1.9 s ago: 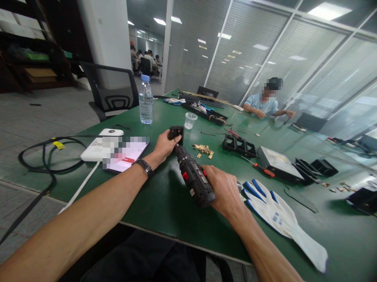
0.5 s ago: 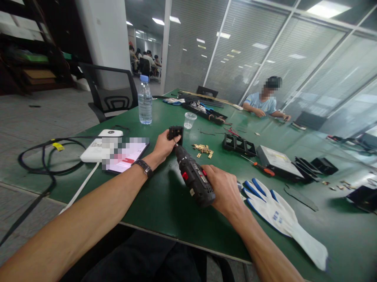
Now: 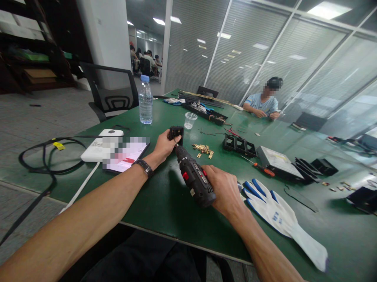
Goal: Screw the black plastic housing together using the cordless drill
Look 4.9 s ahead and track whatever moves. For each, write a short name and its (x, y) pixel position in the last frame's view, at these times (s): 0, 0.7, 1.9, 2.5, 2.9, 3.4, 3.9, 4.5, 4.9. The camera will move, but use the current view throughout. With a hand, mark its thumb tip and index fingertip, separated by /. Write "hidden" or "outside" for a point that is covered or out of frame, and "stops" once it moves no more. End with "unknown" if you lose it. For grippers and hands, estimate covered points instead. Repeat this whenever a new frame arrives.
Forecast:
right hand: (204, 185)/(202, 175) (203, 186)/(202, 175) (204, 185)/(202, 175) (203, 185)/(202, 175) (204, 186)/(202, 175) (204, 186)/(202, 175) (204, 186)/(202, 175) (203, 186)/(199, 164) (200, 186)/(197, 161)

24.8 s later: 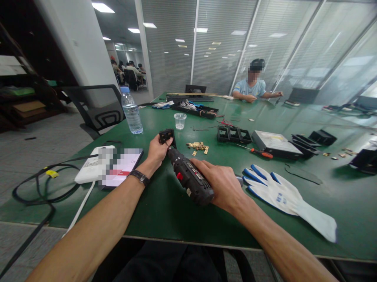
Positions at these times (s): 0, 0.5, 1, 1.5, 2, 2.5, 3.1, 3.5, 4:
right hand: (198, 187)/(190, 161) (197, 187)/(190, 162) (198, 186)/(190, 162) (200, 188)/(191, 162) (199, 187)/(190, 163) (199, 187)/(188, 165) (205, 187)/(196, 172) (205, 185)/(198, 176) (204, 185)/(199, 178)

